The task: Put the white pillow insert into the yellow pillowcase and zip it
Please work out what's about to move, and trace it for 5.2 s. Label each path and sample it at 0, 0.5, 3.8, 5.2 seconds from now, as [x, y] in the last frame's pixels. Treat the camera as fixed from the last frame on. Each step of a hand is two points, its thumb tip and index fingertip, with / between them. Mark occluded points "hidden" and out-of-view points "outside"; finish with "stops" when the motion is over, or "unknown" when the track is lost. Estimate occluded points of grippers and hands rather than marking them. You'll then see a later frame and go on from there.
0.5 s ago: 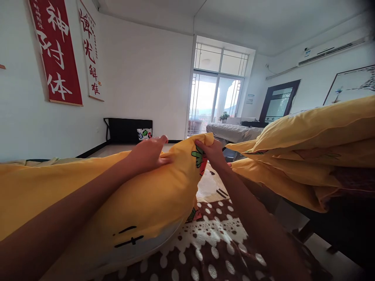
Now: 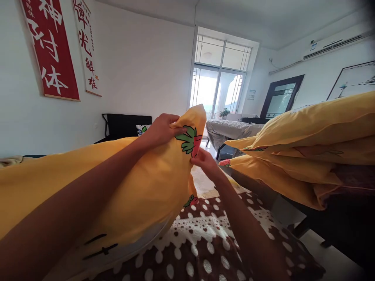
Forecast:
yellow pillowcase: [126, 207] [119, 191] [127, 210] [126, 174]
white pillow insert: [117, 254] [97, 246] [100, 185] [119, 186]
right hand: [187, 156]/[186, 150] [168, 176]/[165, 177] [170, 180]/[172, 185] [182, 194]/[184, 195]

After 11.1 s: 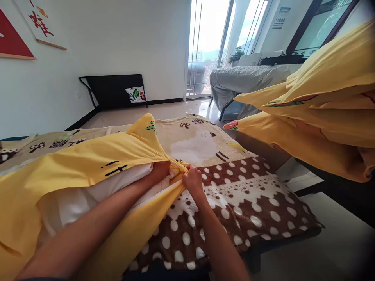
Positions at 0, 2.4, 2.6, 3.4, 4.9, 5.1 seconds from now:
yellow pillowcase: [88, 165] [89, 177] [89, 175] [96, 172] stops
white pillow insert: [88, 199] [98, 211] [99, 210] hidden [107, 203] [107, 202]
left hand: [175, 170]/[174, 167] [190, 169]/[191, 168] [182, 173]/[182, 174] unknown

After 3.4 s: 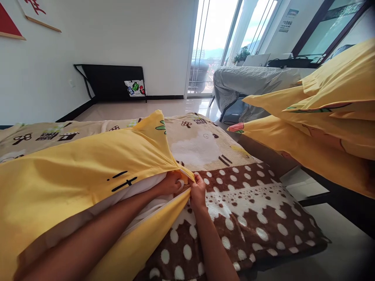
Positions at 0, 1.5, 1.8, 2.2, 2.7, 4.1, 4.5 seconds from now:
right hand: [188, 177]/[190, 177] [188, 184]/[187, 179] [189, 185]/[187, 179] [186, 180]/[185, 178] [188, 181]/[185, 178] [188, 183]/[185, 177] [184, 180]/[184, 177]

